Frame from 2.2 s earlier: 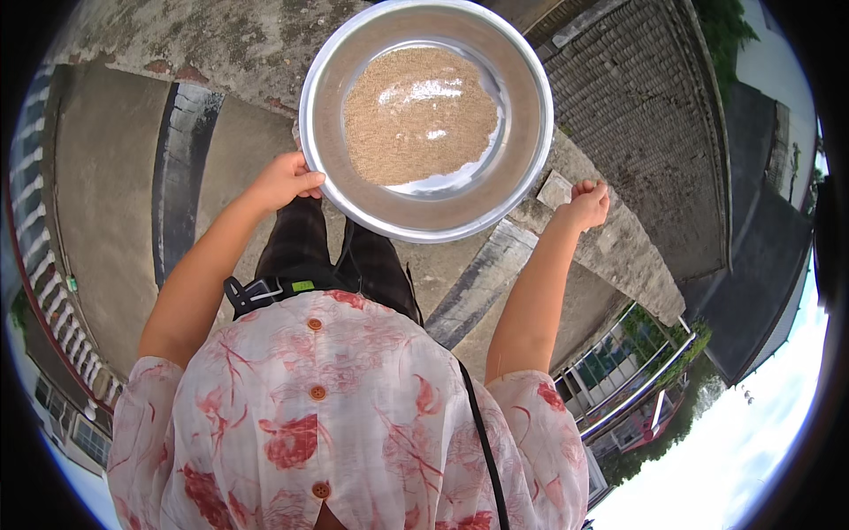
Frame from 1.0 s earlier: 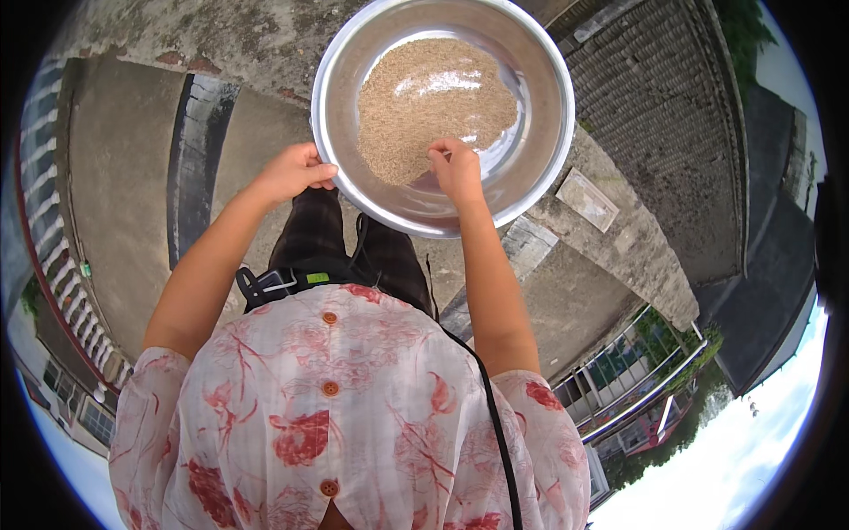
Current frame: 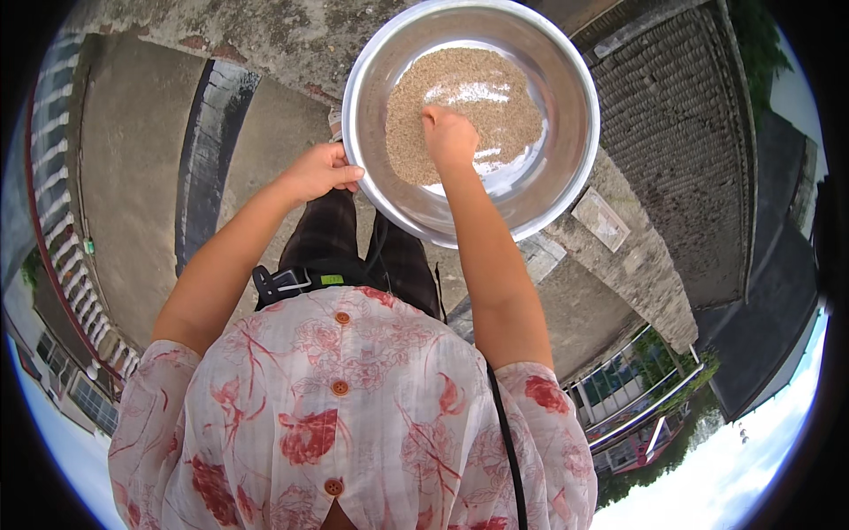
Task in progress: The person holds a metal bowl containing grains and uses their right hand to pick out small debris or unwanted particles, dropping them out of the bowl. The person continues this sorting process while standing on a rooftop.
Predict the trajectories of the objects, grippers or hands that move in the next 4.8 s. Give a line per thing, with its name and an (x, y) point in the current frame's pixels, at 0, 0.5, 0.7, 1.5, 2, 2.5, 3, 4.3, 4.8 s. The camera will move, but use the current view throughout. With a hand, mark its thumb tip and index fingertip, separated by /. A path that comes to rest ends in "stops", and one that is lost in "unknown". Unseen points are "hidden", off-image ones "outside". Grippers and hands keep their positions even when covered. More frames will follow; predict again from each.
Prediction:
right hand: (426, 117)/(426, 117) (429, 121)/(429, 124) (441, 130)/(438, 135) (451, 144)/(453, 142) (454, 144)/(444, 145) (531, 150)/(522, 144) (611, 190)/(606, 181) (588, 198)/(579, 182) (587, 209)/(585, 206)

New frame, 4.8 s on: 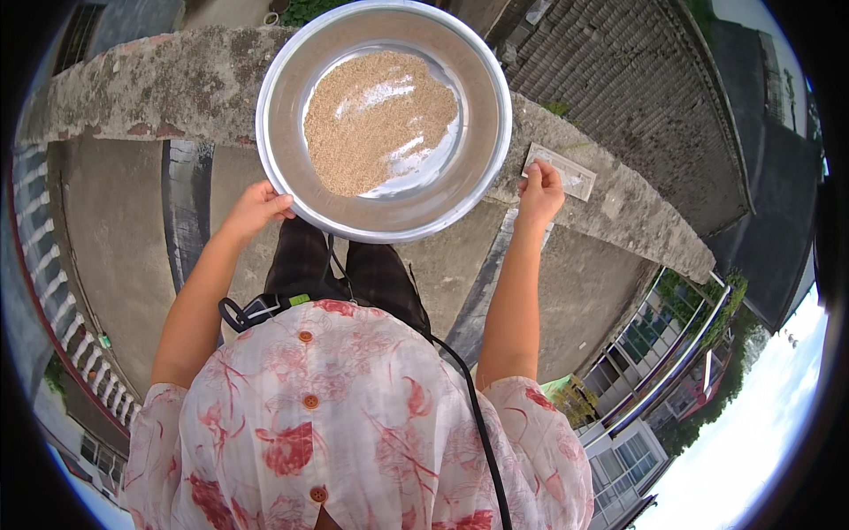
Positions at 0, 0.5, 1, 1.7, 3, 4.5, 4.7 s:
right hand: (531, 165)/(529, 162) (458, 127)/(453, 126) (452, 129)/(450, 129) (525, 131)/(512, 126) (453, 102)/(453, 103) (469, 125)/(474, 114) (437, 119)/(445, 100)

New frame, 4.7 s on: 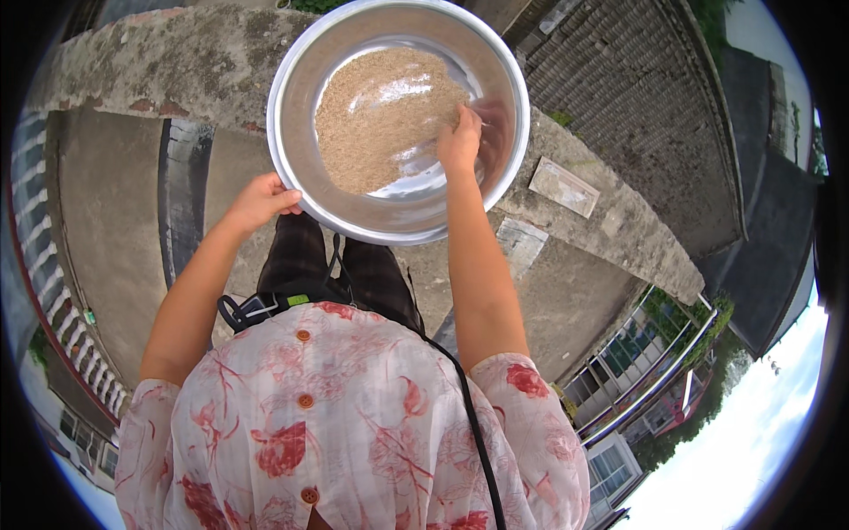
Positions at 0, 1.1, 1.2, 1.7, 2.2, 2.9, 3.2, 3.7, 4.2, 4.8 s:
left hand: (300, 193)/(304, 190) (305, 195)/(309, 190) (305, 195)/(309, 190) (305, 195)/(310, 190) (305, 195)/(309, 190) (305, 194)/(309, 189) (306, 193)/(309, 189) (304, 191)/(305, 186) (292, 160)/(296, 154) (295, 163)/(295, 163)
right hand: (450, 123)/(460, 105) (402, 129)/(402, 127) (404, 127)/(404, 125) (404, 123)/(404, 126) (414, 128)/(407, 127) (426, 132)/(413, 131) (421, 136)/(411, 134) (517, 137)/(506, 141) (411, 138)/(412, 131) (399, 128)/(402, 125)

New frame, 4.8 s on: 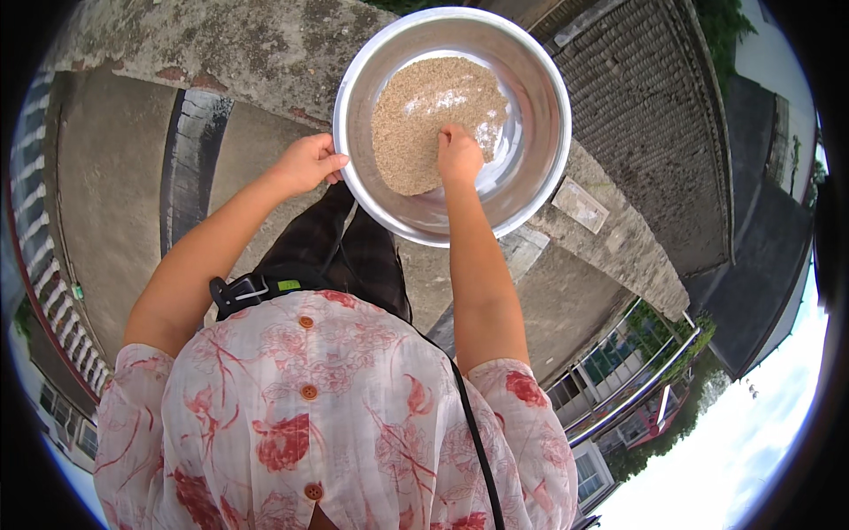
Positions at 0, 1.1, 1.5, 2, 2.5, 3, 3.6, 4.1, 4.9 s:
right hand: (444, 134)/(446, 132) (459, 141)/(456, 137) (580, 146)/(562, 135) (480, 121)/(493, 107) (466, 102)/(464, 97) (451, 82)/(449, 77) (452, 83)/(451, 90) (459, 100)/(456, 103) (496, 100)/(504, 87)

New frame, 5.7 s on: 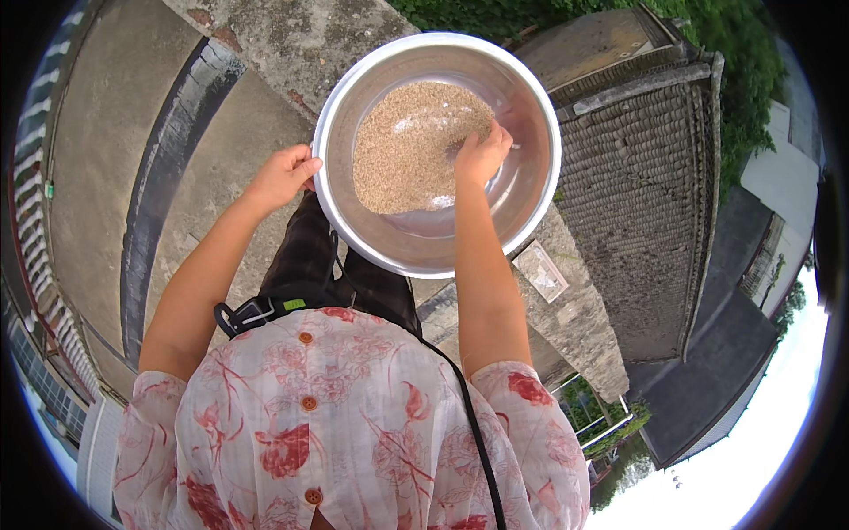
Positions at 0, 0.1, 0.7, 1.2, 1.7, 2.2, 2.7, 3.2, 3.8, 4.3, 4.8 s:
right hand: (473, 137)/(493, 125) (478, 140)/(498, 130) (424, 146)/(423, 141) (469, 148)/(476, 136) (471, 135)/(471, 129) (447, 136)/(447, 129) (465, 103)/(466, 103) (465, 139)/(458, 140) (454, 156)/(454, 145) (437, 101)/(438, 100) (435, 109)/(435, 113)

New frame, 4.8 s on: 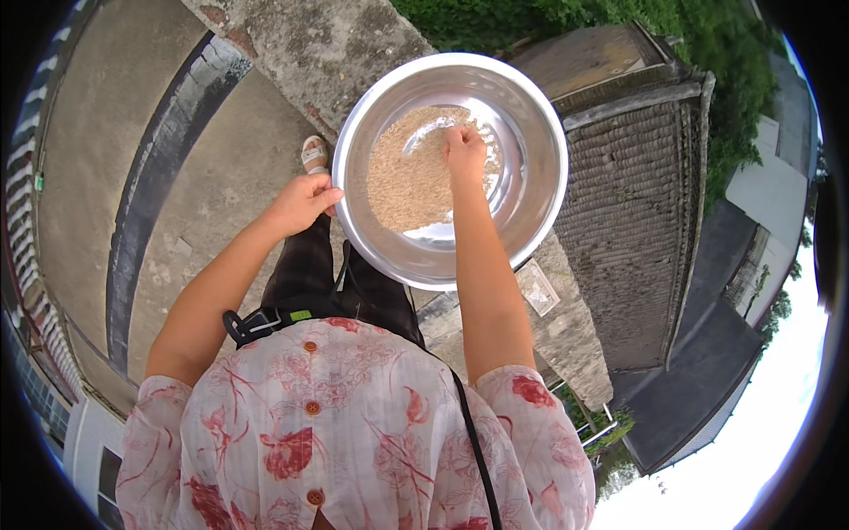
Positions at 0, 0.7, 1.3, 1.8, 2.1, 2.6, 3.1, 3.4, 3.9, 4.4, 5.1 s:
right hand: (447, 131)/(446, 134) (418, 177)/(416, 160) (432, 170)/(435, 157) (402, 166)/(400, 154) (420, 130)/(427, 115) (453, 214)/(456, 207) (407, 236)/(405, 226) (450, 240)/(444, 233) (477, 224)/(475, 219) (412, 212)/(410, 209) (411, 212)/(407, 211)

